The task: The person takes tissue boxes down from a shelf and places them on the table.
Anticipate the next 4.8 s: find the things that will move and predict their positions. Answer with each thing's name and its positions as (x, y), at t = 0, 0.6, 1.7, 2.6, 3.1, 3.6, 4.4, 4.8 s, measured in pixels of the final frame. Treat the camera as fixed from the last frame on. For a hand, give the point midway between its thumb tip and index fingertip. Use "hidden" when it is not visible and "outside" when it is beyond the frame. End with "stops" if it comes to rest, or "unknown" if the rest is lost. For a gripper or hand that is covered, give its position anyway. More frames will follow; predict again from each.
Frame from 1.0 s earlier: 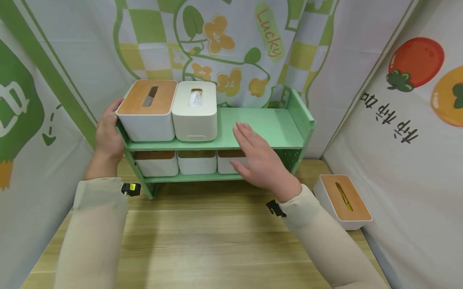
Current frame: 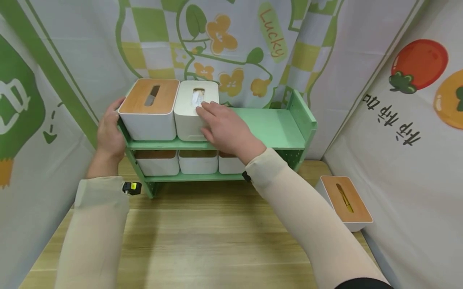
cream white tissue box: (197, 110) (202, 110) (217, 112) (241, 113) (247, 113) (247, 114) (249, 123) (250, 124)
right hand: (194, 120) (182, 117) (194, 119) (219, 118) (226, 117) (227, 120) (229, 129) (233, 131)

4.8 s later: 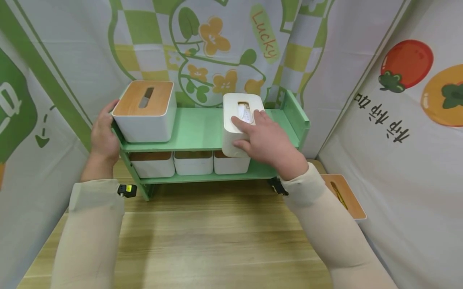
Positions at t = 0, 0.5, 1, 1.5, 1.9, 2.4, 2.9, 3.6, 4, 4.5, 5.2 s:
cream white tissue box: (244, 124) (244, 126) (245, 128) (245, 128) (246, 128) (246, 130) (247, 133) (246, 137) (247, 139) (247, 145) (247, 161)
right hand: (227, 132) (227, 134) (263, 120) (265, 138) (255, 138) (255, 137) (256, 136) (254, 139) (256, 141) (256, 147) (258, 162)

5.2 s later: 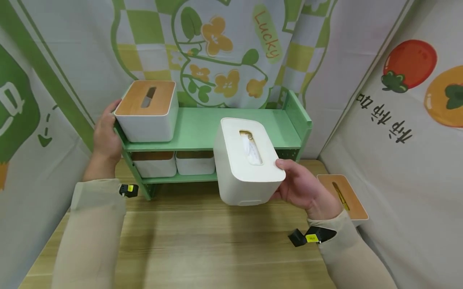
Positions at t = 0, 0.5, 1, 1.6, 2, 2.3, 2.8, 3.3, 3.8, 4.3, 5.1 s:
cream white tissue box: (249, 161) (250, 170) (252, 179) (253, 188) (253, 193) (251, 195) (247, 201) (245, 210) (247, 213) (248, 214) (251, 212)
right hand: (260, 162) (261, 168) (262, 177) (262, 186) (260, 192) (258, 195) (255, 200) (252, 206) (253, 211) (254, 213) (255, 203)

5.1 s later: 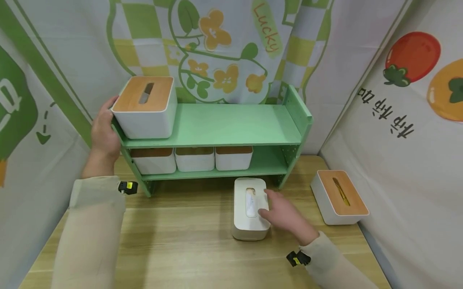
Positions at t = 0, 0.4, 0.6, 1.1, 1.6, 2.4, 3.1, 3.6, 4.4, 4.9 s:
cream white tissue box: (251, 209) (251, 208) (251, 208) (261, 210) (272, 210) (293, 209) (303, 208) (306, 206) stops
right hand: (254, 199) (229, 212) (231, 216) (240, 214) (252, 214) (276, 211) (288, 208) (291, 207) (294, 204) (295, 204)

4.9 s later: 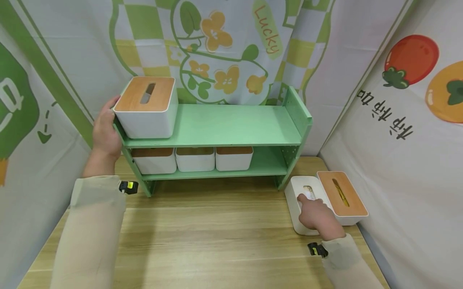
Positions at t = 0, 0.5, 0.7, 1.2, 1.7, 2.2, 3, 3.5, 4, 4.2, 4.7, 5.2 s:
cream white tissue box: (308, 205) (308, 205) (308, 205) (299, 197) stops
white tissue box with wooden lid: (146, 107) (146, 107) (146, 107) (146, 107) (146, 107) (146, 107) (151, 108) (154, 109) (159, 110) (160, 110) (176, 110) (181, 111)
right hand: (294, 205) (294, 205) (294, 204) (265, 182) (212, 156) (174, 129) (158, 120) (152, 116) (146, 120) (147, 120) (157, 120) (165, 117)

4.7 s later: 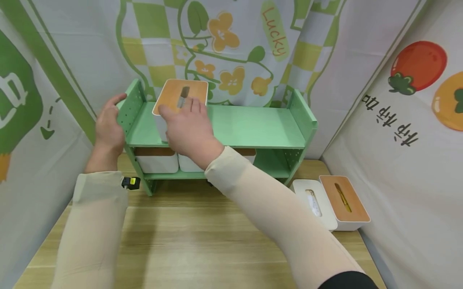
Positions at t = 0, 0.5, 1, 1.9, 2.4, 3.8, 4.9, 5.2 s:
white tissue box with wooden lid: (181, 110) (186, 111) (203, 111) (244, 113) (254, 115) (259, 120) (260, 124) (260, 124)
right hand: (162, 120) (170, 117) (183, 119) (223, 124) (234, 125) (235, 129) (268, 116) (278, 124)

